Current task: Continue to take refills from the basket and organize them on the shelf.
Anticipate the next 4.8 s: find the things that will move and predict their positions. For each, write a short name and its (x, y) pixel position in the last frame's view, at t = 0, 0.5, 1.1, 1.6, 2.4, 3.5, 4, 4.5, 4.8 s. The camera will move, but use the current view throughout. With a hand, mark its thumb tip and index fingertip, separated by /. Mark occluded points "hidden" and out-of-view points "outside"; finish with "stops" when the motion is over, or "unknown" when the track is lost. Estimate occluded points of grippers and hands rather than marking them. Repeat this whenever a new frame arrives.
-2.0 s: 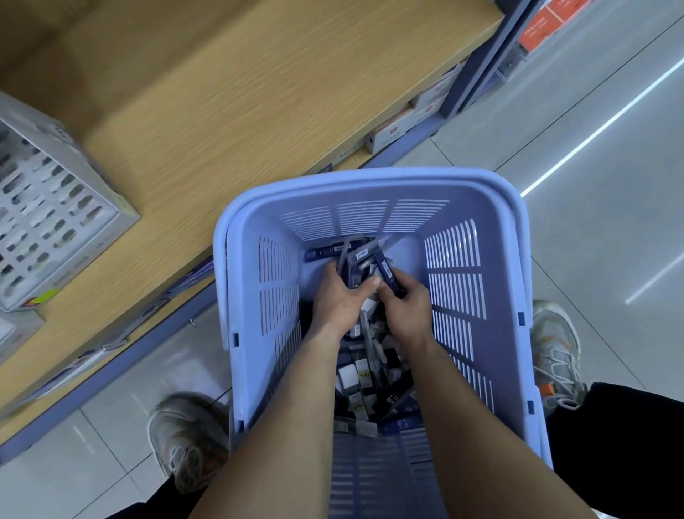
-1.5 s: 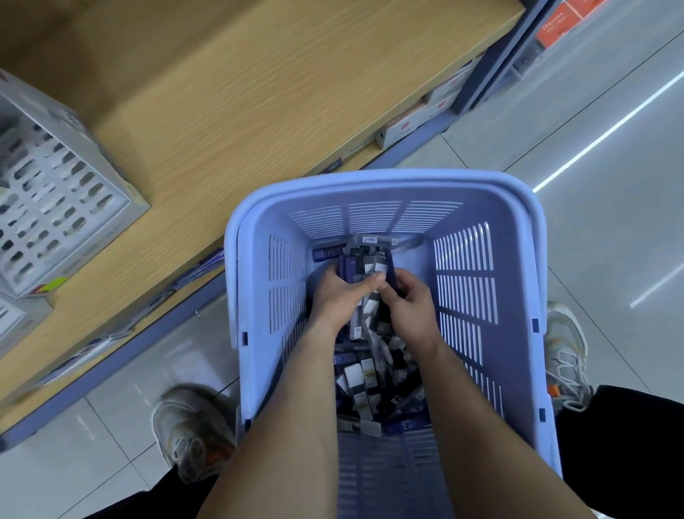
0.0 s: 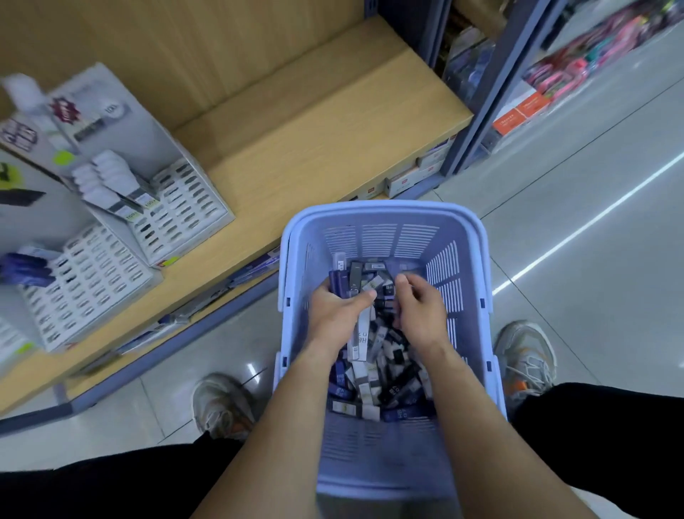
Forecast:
bunch of pencil lead refill cases: (346, 300) (274, 304) (71, 415) outside outside outside outside outside outside
blue lead refill case: (394, 278) (385, 259) (232, 276) outside outside outside outside stops
clear lead refill case: (360, 334) (297, 353) (131, 458) outside outside outside outside outside outside
black lead refill case: (355, 280) (284, 267) (72, 352) outside outside outside outside outside outside
left hand: (375, 293)/(365, 287) (316, 287)/(298, 288) (121, 371)/(107, 353) outside outside outside outside outside outside
right hand: (401, 274)/(394, 295) (401, 258)/(401, 238) (252, 219)/(212, 222) outside outside outside outside outside outside

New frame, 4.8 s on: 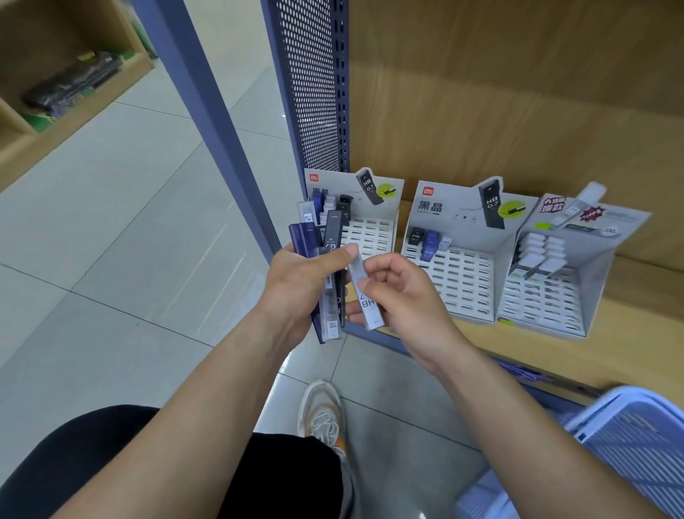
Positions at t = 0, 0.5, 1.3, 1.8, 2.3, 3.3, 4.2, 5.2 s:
bunch of pencil lead refill cases: (322, 276) (307, 283) (269, 300) (272, 298) (286, 292) (344, 294) (361, 286) (371, 276)
clear lead refill case: (364, 291) (372, 248) (324, 241) stops
black lead refill case: (333, 242) (317, 250) (273, 266) (275, 262) (295, 257) (450, 267) (416, 237) (421, 242)
left hand: (357, 249)/(349, 246) (341, 259)/(326, 252) (295, 271)/(281, 269) (297, 272)/(283, 269) (317, 271)/(303, 264) (377, 282)/(367, 266) (387, 277)/(378, 268) (401, 260)/(394, 257)
right hand: (359, 282)/(360, 274) (382, 245)/(384, 235) (331, 228)/(329, 225) (321, 234)/(316, 227) (325, 224)/(318, 234) (444, 263)/(444, 235) (425, 232)/(425, 228) (394, 295)/(394, 300)

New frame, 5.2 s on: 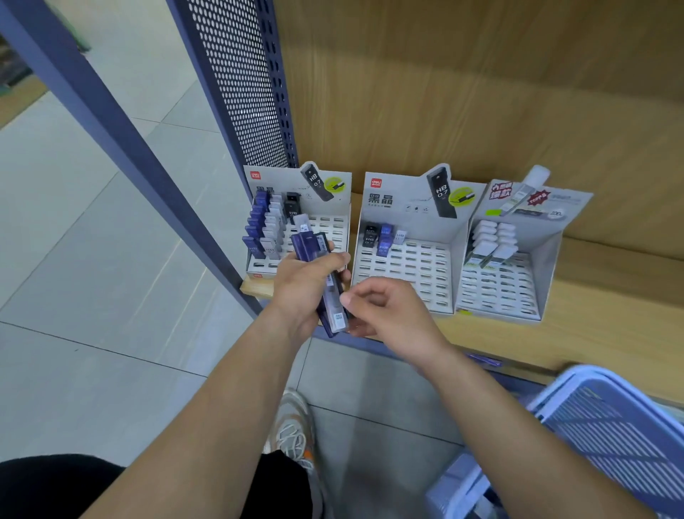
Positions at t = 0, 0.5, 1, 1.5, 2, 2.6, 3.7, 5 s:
bunch of pencil lead refill cases: (318, 278) (312, 279) (311, 290) (315, 290) (321, 289) (370, 309) (353, 298) (318, 304)
black lead refill case: (339, 289) (362, 279) (370, 239) (370, 244) (368, 245) hidden (372, 241) (372, 241)
black lead refill case: hidden hidden hidden hidden hidden (386, 291) (384, 265) (370, 252)
left hand: (349, 259)/(342, 256) (343, 256)/(330, 248) (342, 273)/(329, 264) (344, 274)/(333, 265) (350, 273)/(343, 266) (410, 302)/(406, 284) (386, 276)/(382, 273) (345, 293)/(338, 284)
right hand: (344, 298)/(343, 303) (385, 274)/(373, 272) (380, 227)/(376, 223) (379, 237)/(375, 233) (370, 233)/(367, 231) (393, 272)/(392, 252) (396, 265)/(394, 243) (375, 250)/(375, 246)

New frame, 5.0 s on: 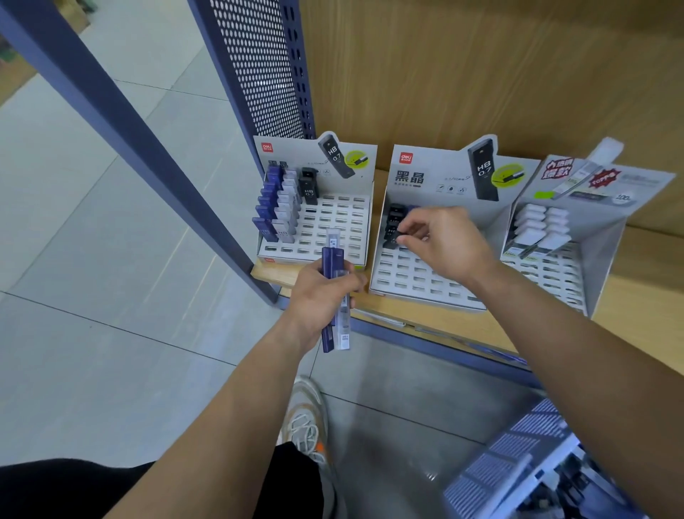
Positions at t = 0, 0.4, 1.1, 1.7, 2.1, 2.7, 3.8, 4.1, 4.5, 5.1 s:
bunch of pencil lead refill cases: (336, 296) (346, 295) (396, 307) (387, 300) (361, 305) (185, 345) (206, 292) (215, 282) (238, 276) (261, 278)
clear lead refill case: (333, 251) (349, 245) (449, 241) (449, 290) (437, 304) (288, 253) (266, 240) (255, 237) hidden hidden
clear lead refill case: hidden hidden hidden (389, 328) (365, 337) (193, 374) (219, 322) (232, 309) (260, 302) (329, 241)
left hand: (365, 285)/(358, 275) (382, 280)/(373, 269) (437, 289)/(431, 272) (427, 272)/(423, 249) (410, 275)/(407, 255) (227, 315)/(224, 300) (239, 255)/(230, 244) (251, 239)/(240, 244) (283, 218)/(274, 220) (317, 227)/(309, 233)
right hand: (400, 235)/(400, 231) (393, 218)/(394, 220) (446, 217)/(441, 215) (446, 300)/(418, 281) (411, 286)/(414, 282) (299, 221)/(300, 212) (279, 235)/(280, 233) (279, 227)/(288, 225) (244, 313)/(270, 293) (344, 236)/(333, 228)

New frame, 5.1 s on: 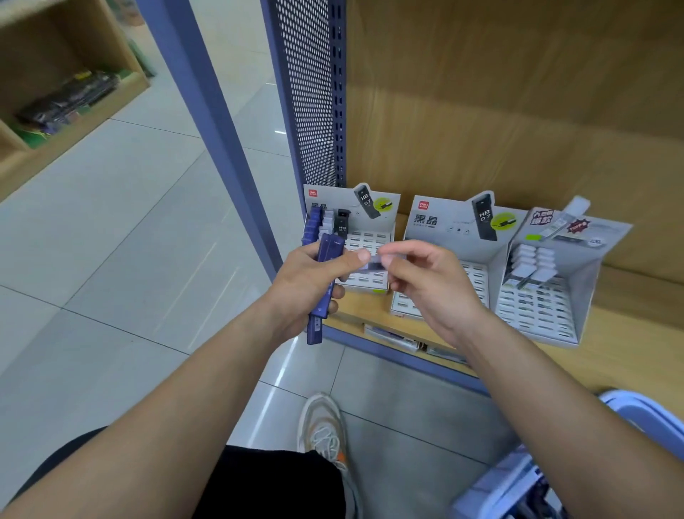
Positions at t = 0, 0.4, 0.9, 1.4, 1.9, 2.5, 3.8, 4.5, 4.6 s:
bunch of pencil lead refill cases: (324, 287) (320, 286) (307, 294) (294, 287) (302, 284) (313, 284) (303, 269) (266, 302) (268, 300)
clear lead refill case: (371, 263) (369, 251) (389, 243) (365, 221) (359, 222) stops
blue lead refill case: hidden hidden hidden hidden hidden (322, 276) (355, 271) (334, 251) (321, 254)
left hand: (368, 251)/(358, 256) (364, 259)/(358, 254) (342, 265)/(334, 267) (321, 253)/(316, 260) (327, 250)/(324, 255) (347, 252)/(339, 254) (342, 240)/(330, 252) (284, 262)/(283, 275) (286, 263)/(286, 275)
right hand: (383, 259)/(376, 253) (385, 248)/(386, 238) (404, 238)/(413, 219) (370, 209)/(367, 205) (363, 215)/(361, 211) (350, 225)/(341, 228) (363, 275)/(343, 263) (327, 243)/(323, 222) (317, 239)/(319, 223)

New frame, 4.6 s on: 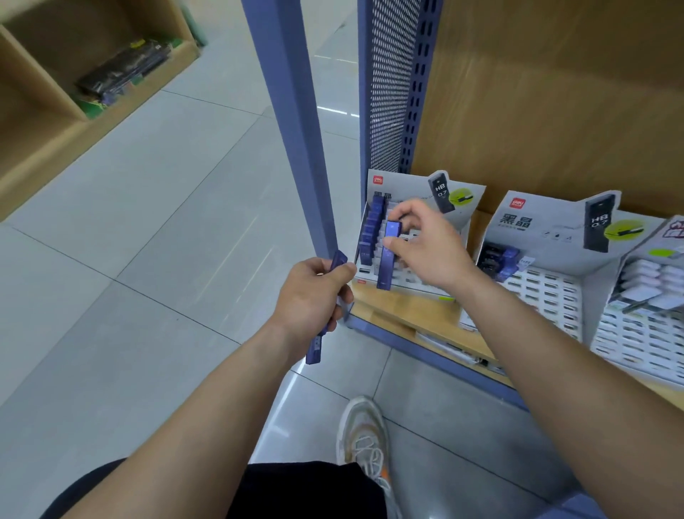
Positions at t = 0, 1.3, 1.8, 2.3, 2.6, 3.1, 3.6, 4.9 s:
bunch of pencil lead refill cases: (326, 306) (326, 300) (327, 297) (331, 294) (328, 293) (357, 309) (376, 307) (353, 309)
blue lead refill case: (388, 255) (367, 260) (366, 257) (366, 260) (365, 261) hidden hidden (372, 244)
blue lead refill case: hidden hidden hidden hidden (336, 272) (385, 284) (436, 285) (445, 217)
left hand: (350, 264)/(348, 278) (345, 261)/(343, 271) (346, 257)/(343, 266) (342, 250)/(342, 262) (340, 249)/(345, 259) (397, 244)/(404, 271) (430, 254)/(424, 279) (383, 264)/(383, 274)
right hand: (384, 237)/(390, 219) (366, 244)/(372, 240) (366, 246)/(373, 243) (361, 251)/(367, 251) (362, 253)/(366, 251) (406, 253)/(394, 241) (451, 298)/(452, 283) (456, 216)/(453, 209)

